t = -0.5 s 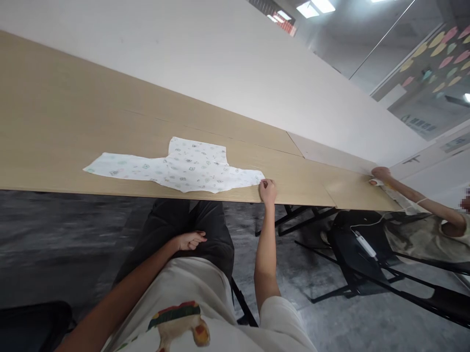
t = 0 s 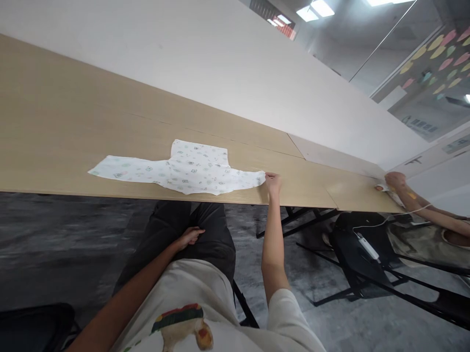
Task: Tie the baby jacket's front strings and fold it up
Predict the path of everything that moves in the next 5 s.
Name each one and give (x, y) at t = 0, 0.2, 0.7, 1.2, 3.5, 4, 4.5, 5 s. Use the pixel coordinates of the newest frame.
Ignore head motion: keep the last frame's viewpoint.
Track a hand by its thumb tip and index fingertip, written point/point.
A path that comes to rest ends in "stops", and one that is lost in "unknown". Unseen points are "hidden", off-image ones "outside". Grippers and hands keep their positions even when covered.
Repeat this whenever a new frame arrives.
right hand: (266, 176)/(263, 175) (255, 164)/(252, 161) (195, 168)/(188, 166) (187, 174)/(180, 173) (170, 152)/(173, 130) (215, 171)/(220, 161) (217, 167)/(216, 166) (215, 173)/(212, 166)

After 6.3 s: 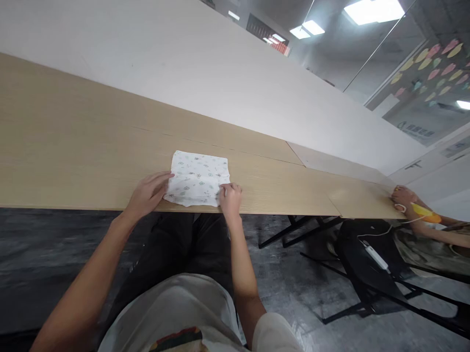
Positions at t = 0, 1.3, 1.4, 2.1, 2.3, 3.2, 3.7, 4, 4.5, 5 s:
white patterned baby jacket: (198, 179) (199, 171) stops
left hand: (169, 186)/(176, 177) (173, 152)/(177, 151) (174, 155)/(177, 154) (179, 159)/(175, 148) (178, 160)/(171, 152) (184, 167)/(185, 162) (176, 161)/(175, 158) (174, 162)/(174, 156) (173, 162)/(173, 155) (173, 166)/(179, 152)
right hand: (225, 190)/(219, 187) (229, 162)/(225, 162) (227, 164)/(224, 165) (227, 166)/(227, 161) (227, 167)/(228, 164) (218, 170)/(215, 167) (225, 169)/(225, 165) (225, 169)/(225, 165) (226, 169)/(225, 165) (225, 171)/(227, 160)

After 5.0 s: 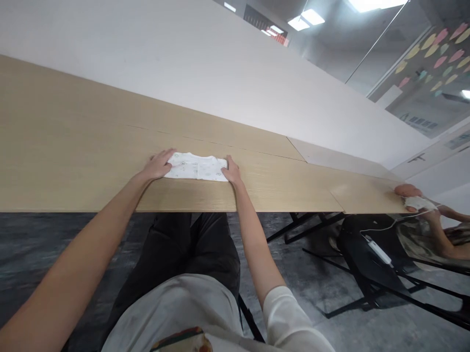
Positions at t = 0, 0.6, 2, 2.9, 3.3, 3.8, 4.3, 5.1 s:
white patterned baby jacket: (197, 167) (199, 154) (200, 180) stops
left hand: (170, 165)/(176, 150) (175, 133)/(175, 136) unknown
right hand: (224, 169)/(226, 157) (235, 145)/(230, 145) (261, 171)/(259, 170) (208, 161)/(205, 161) (209, 162)/(206, 164) (210, 163)/(205, 164) (210, 164)/(207, 157) (212, 163)/(211, 158)

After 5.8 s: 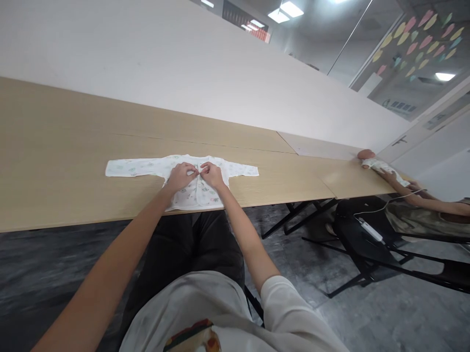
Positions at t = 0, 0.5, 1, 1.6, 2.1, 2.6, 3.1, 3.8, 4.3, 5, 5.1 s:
left hand: (197, 172)/(198, 173) (198, 174)/(201, 172) (197, 178)/(199, 177) (196, 185)/(197, 186) (199, 181)/(200, 183) (193, 170)/(195, 171) (191, 165)/(194, 159) (197, 165)/(198, 164) stops
right hand: (204, 173)/(199, 168) (202, 173)/(200, 168) (207, 174)/(204, 170) (204, 185)/(200, 187) (204, 183)/(198, 178) (205, 171)/(204, 168) (190, 161)/(200, 165) (205, 164)/(201, 161) stops

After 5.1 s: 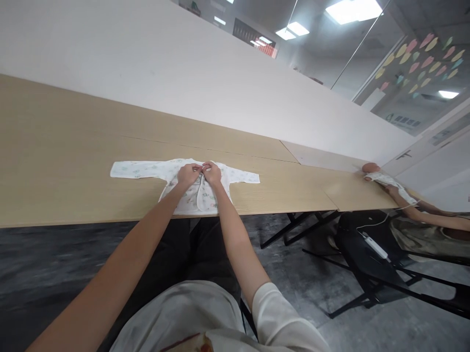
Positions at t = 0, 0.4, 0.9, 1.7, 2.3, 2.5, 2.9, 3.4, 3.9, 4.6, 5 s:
left hand: (200, 168)/(201, 168) (198, 169)/(200, 168) (195, 172)/(197, 170) (195, 179)/(198, 172) (202, 179)/(202, 179) (200, 178)/(203, 178) (199, 178)/(202, 177) (197, 177)/(201, 176) (198, 177)/(200, 179) (199, 180)/(203, 175) (195, 184)/(198, 182)
right hand: (205, 170)/(202, 166) (206, 170)/(203, 167) (206, 173)/(200, 171) (200, 175)/(199, 175) (207, 178)/(203, 174) (207, 178)/(203, 174) (207, 178)/(201, 174) (204, 179)/(200, 175) (206, 179)/(202, 173) (206, 180)/(201, 179) (203, 187)/(201, 186)

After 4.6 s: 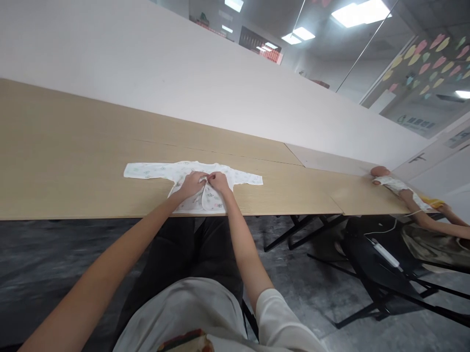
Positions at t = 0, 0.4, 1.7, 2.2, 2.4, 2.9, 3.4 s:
left hand: (204, 180)/(208, 176) (201, 185)/(203, 182) (203, 188)/(205, 189) (202, 187)/(204, 189) (201, 188)/(202, 188) (205, 191)/(211, 186) (202, 191)/(207, 183)
right hand: (210, 181)/(206, 180) (208, 187)/(206, 186) (210, 189)/(207, 187) (208, 191)/(208, 187) (209, 191)/(207, 188) (204, 204)/(199, 204) (220, 177)/(217, 178)

